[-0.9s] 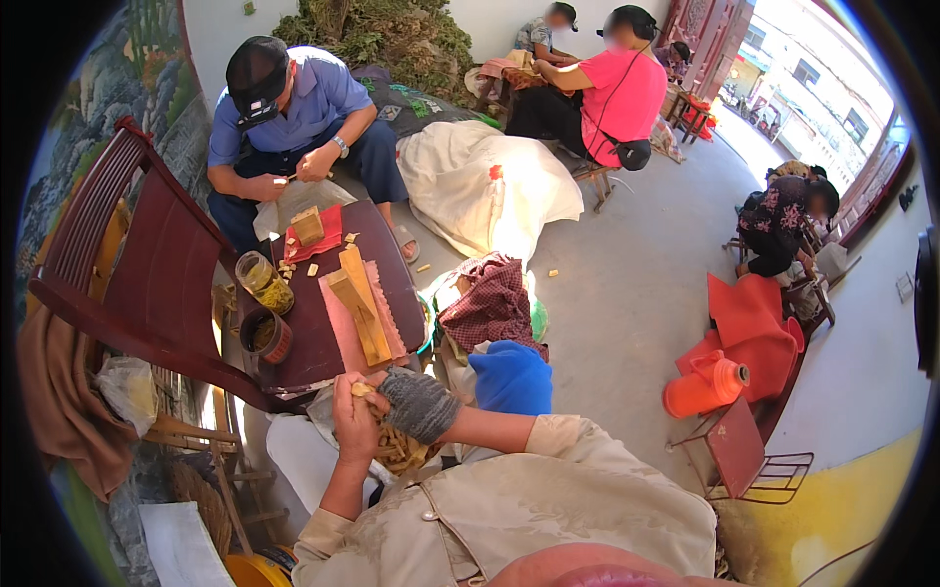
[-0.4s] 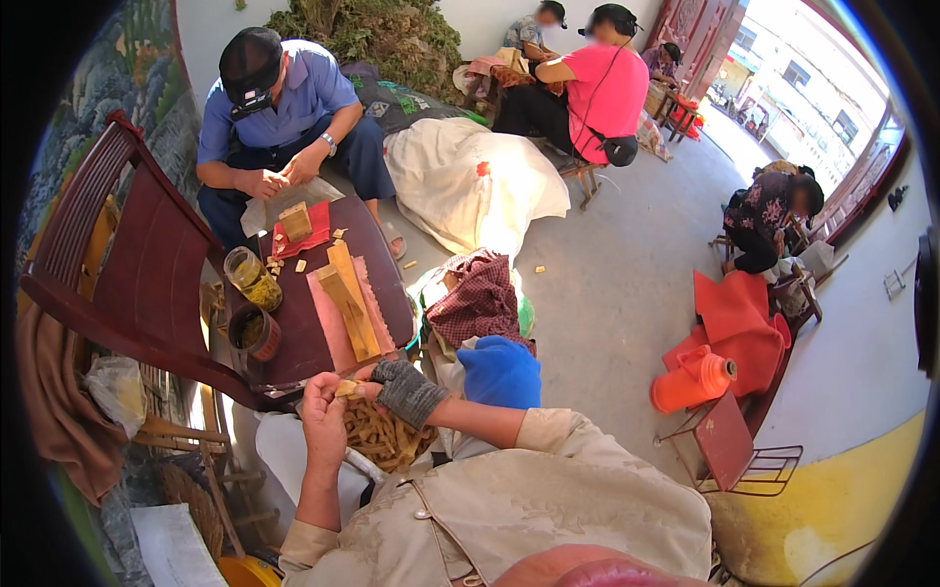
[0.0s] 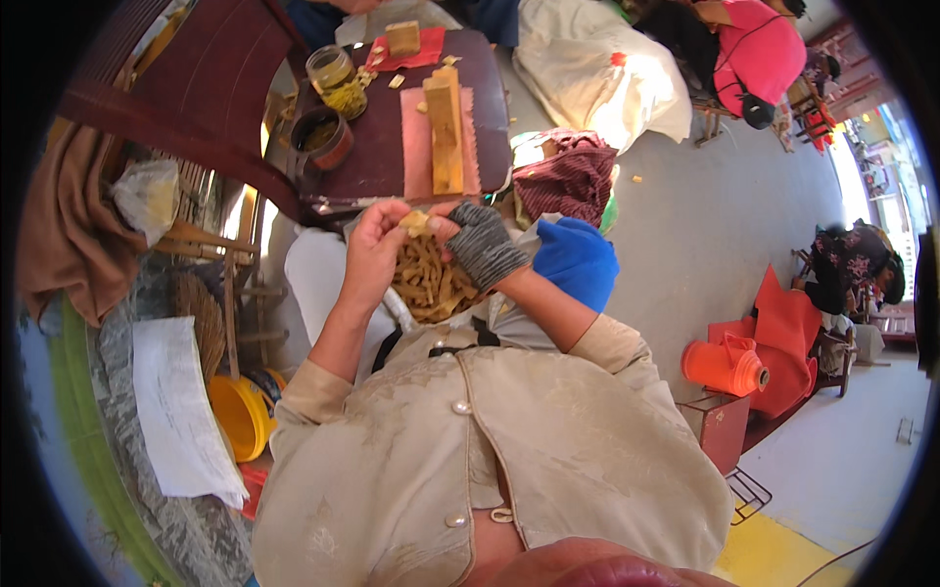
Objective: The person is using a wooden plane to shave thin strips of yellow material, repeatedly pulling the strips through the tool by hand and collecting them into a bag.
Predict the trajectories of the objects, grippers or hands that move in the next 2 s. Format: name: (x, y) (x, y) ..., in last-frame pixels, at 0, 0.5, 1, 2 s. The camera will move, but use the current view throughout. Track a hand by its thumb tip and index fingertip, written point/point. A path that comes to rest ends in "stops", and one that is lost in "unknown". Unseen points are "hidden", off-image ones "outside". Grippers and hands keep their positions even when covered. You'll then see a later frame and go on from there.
thin yellow strip: (416, 222) (434, 200) (448, 200) (449, 171)
left hand: (409, 224)/(408, 213) (433, 211)/(440, 211) (426, 207)/(422, 199) (434, 173)/(440, 172)
right hand: (434, 218)/(429, 224) (443, 206)/(446, 215) (470, 193)/(477, 193) (468, 169)/(473, 173)

